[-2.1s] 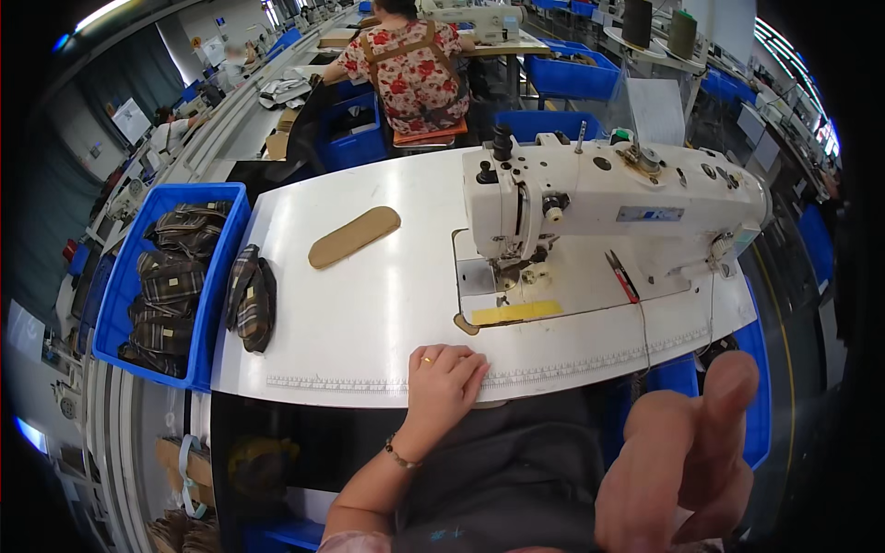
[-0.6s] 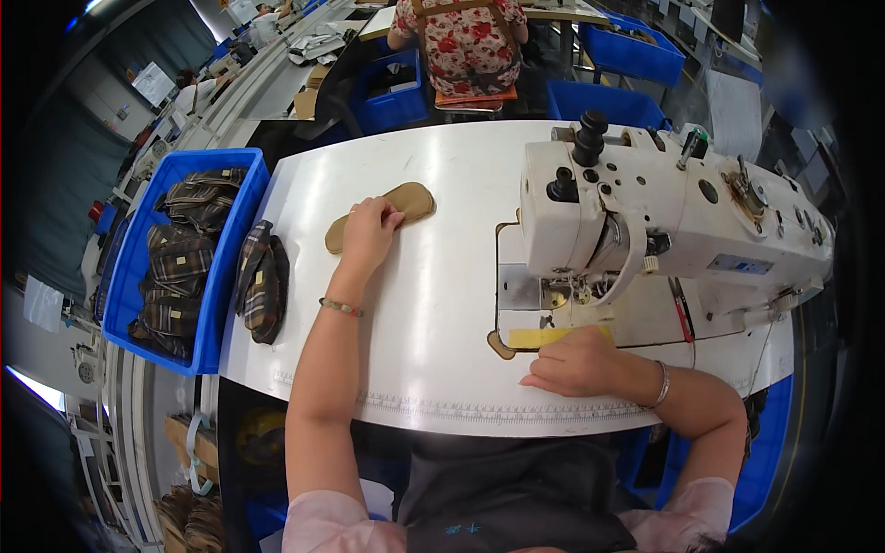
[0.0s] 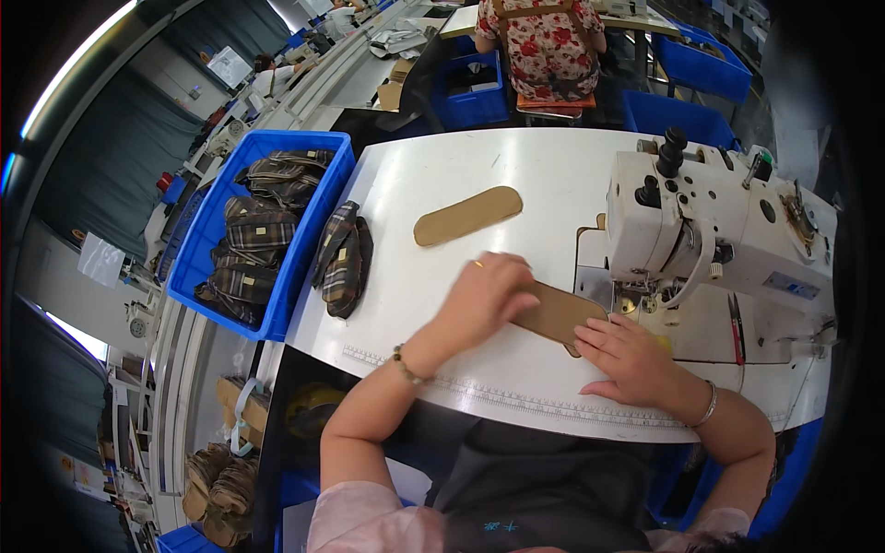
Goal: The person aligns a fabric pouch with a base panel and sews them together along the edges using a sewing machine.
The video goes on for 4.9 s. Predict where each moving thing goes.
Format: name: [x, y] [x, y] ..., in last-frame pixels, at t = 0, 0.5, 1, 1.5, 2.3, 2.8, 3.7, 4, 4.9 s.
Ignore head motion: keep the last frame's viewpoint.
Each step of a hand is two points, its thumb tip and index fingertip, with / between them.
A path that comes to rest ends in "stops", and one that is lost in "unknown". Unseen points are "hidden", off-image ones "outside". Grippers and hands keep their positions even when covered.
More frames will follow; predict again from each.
tan oval base panel: [550, 312] [542, 308] [549, 311] [551, 309] [551, 309] [551, 309] [551, 309] [551, 309] [496, 293]
dark plaid fabric pouch: [347, 268] [347, 268] [425, 268] [521, 404] [542, 419] [542, 419] [528, 343] [531, 339] [533, 349]
left hand: [531, 297]/[524, 284] [322, 239]/[319, 240] [377, 258]/[380, 254] [551, 345]/[549, 346] [565, 354]/[553, 373] [567, 386]/[564, 394] [587, 311]/[587, 307] [595, 310]/[592, 308] [583, 305]/[578, 301]
right hand: [584, 396]/[580, 347] [581, 378]/[586, 346] [575, 388]/[578, 352] [578, 399]/[568, 388] [582, 406]/[580, 406] [571, 409]/[577, 403] [596, 360]/[601, 354] [609, 345]/[608, 337] [600, 350]/[598, 339]

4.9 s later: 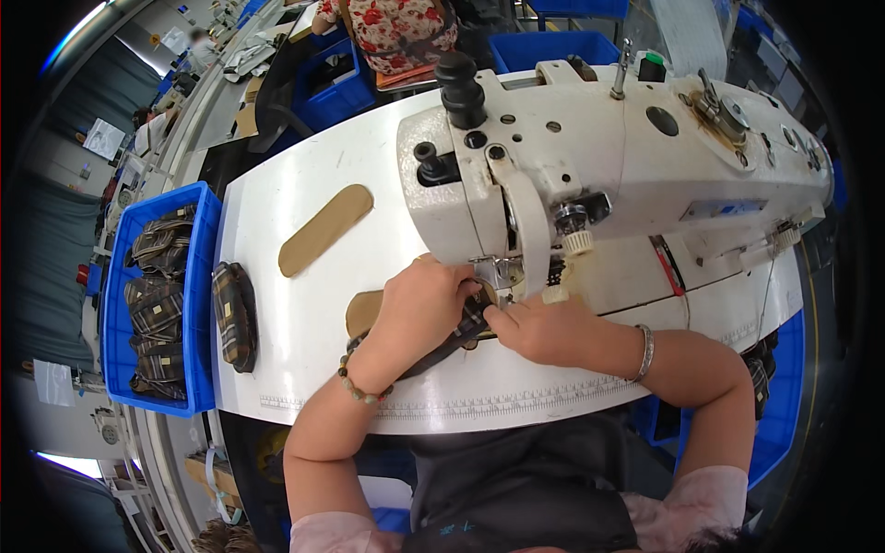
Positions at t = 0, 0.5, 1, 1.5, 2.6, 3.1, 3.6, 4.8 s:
tan oval base panel: [364, 310] [376, 276] [375, 278] [378, 293] [386, 267] [383, 266] [379, 266] [377, 274]
dark plaid fabric pouch: [442, 340] [432, 313] [430, 316] [434, 327] [438, 293] [437, 290] [384, 290] [381, 299]
left hand: [472, 286]/[466, 282] [487, 292]/[476, 278] [487, 288]/[475, 276] [483, 283]/[471, 274] [481, 246]/[489, 224] [463, 273]/[467, 249] [479, 279]/[487, 263] [482, 285]/[489, 267]
right hand: [508, 325]/[502, 316] [506, 350]/[493, 324] [507, 349]/[494, 323] [509, 348]/[495, 318] [517, 309]/[495, 283] [506, 282]/[511, 273] [508, 276]/[502, 273] [531, 306]/[506, 282]

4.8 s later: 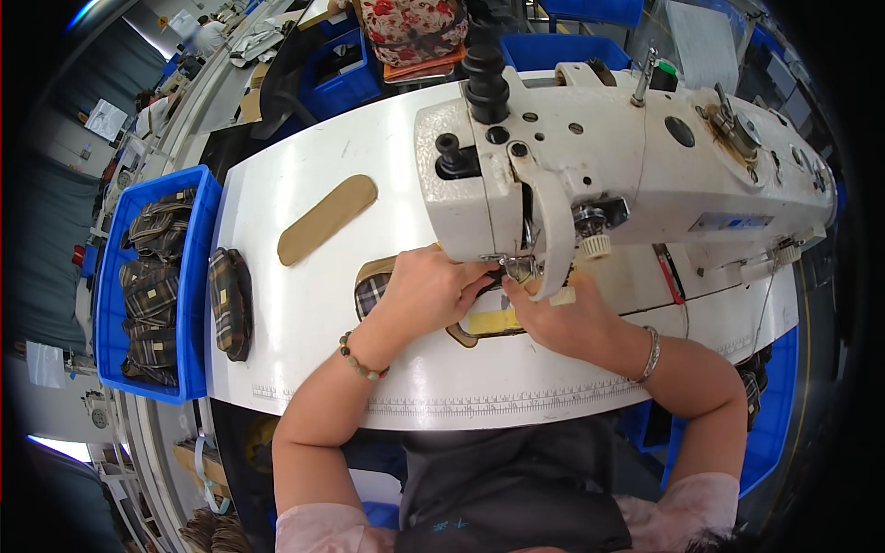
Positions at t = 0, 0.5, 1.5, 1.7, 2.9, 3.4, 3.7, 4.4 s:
tan oval base panel: [379, 267] [377, 268] [372, 274] [372, 273] hidden [400, 369] [406, 365] [430, 359]
dark plaid fabric pouch: [380, 292] [378, 293] [375, 297] [375, 295] [444, 348] [448, 349] [453, 350] [470, 350]
left hand: [483, 283]/[491, 265] [481, 284]/[486, 262] [481, 279]/[485, 257] [479, 275]/[482, 254] [479, 272]/[480, 249] [486, 274]/[487, 246] [488, 273]/[486, 242] [491, 265]/[474, 249]
right hand: [531, 307]/[507, 282] [529, 318]/[506, 290] [521, 312]/[511, 296] [525, 315]/[524, 309] [515, 317]/[496, 295] [515, 309]/[495, 282] [518, 312]/[498, 284] [520, 311]/[521, 304]

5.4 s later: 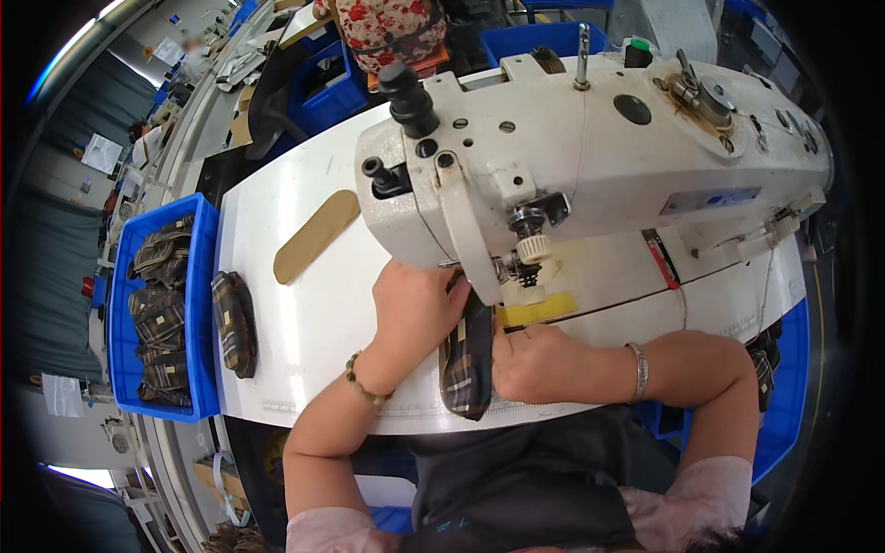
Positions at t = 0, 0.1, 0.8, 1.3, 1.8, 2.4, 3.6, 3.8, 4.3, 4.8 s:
tan oval base panel: [444, 359] [442, 351] [432, 291] [428, 300] [428, 298] hidden hidden hidden [462, 292] [451, 283]
dark plaid fabric pouch: [467, 354] [470, 359] [473, 321] [469, 318] [464, 312] [476, 322] [471, 295] [468, 293] [464, 276] [472, 277]
left hand: [464, 286]/[455, 265] [463, 308]/[465, 287] [458, 362]/[487, 319] [470, 379]/[485, 325] [472, 368]/[489, 326] [455, 330]/[479, 291] [455, 307]/[473, 285] [456, 294]/[472, 275] [448, 272]/[447, 274] [461, 292]/[447, 280]
right hand: [511, 367]/[511, 347] [512, 367]/[512, 340] [515, 362]/[521, 344] [511, 385]/[524, 378] [510, 386]/[523, 380] [506, 347]/[504, 331] [504, 334]/[499, 314] [506, 321]/[495, 302] [491, 281]/[493, 278] [493, 281]/[499, 278]

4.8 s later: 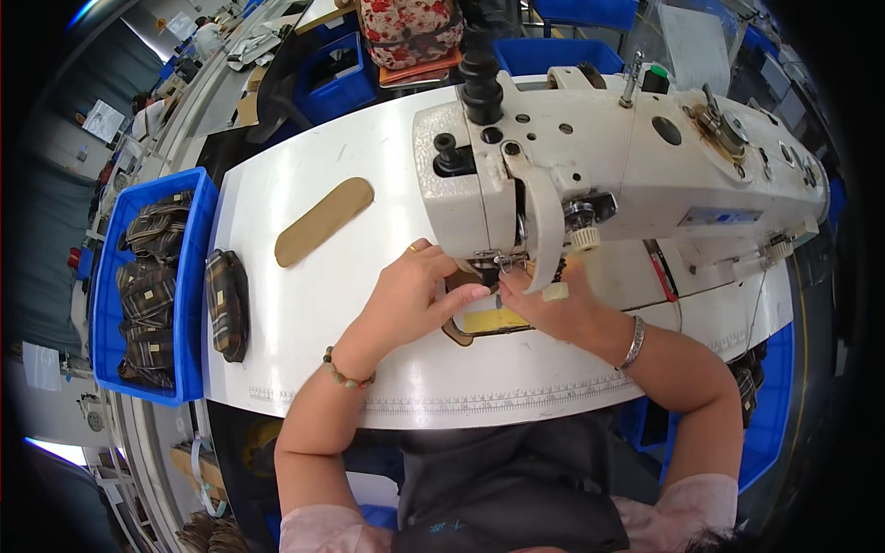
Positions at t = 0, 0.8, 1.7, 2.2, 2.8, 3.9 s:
dark plaid fabric pouch: [483, 275] [489, 289] [477, 295] [476, 296] [476, 289] [472, 283]
left hand: [473, 289]/[459, 276] [482, 291]/[491, 272] [483, 293]/[484, 274] [486, 296]/[482, 275] [488, 299]/[484, 276] [479, 276]/[476, 249]
right hand: [503, 281]/[508, 278] [510, 286]/[506, 283] [522, 323]/[496, 297] [520, 329]/[490, 298] [528, 317]/[516, 300] [516, 318]/[520, 316]

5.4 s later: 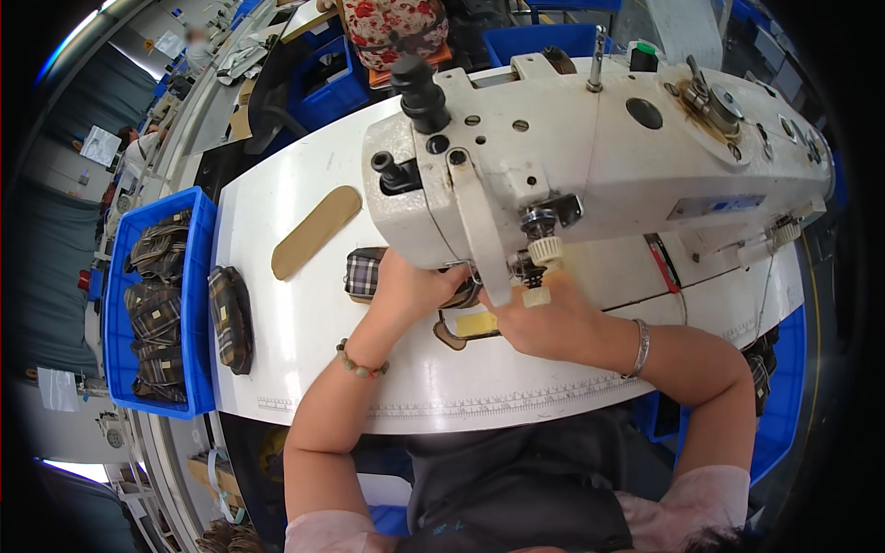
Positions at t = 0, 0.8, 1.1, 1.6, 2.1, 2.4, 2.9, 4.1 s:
tan oval base panel: [362, 299] [368, 300] [365, 300] [364, 295] [368, 271] [371, 256] [381, 240] hidden
dark plaid fabric pouch: [380, 274] [376, 274] [375, 273] [375, 270] [377, 249] [380, 238] [381, 229] [469, 285]
left hand: [466, 272]/[464, 246] [470, 275]/[469, 251] [470, 279]/[464, 251] [466, 277]/[460, 249] [468, 289]/[466, 267] [471, 289]/[472, 274] [459, 293]/[467, 277] [465, 281]/[471, 269]
right hand: [506, 316]/[481, 289] [508, 311]/[483, 289] [511, 314]/[485, 291] [514, 315]/[484, 287] [512, 324]/[482, 296] [519, 315]/[494, 291] [512, 301]/[505, 290] [520, 313]/[531, 313]

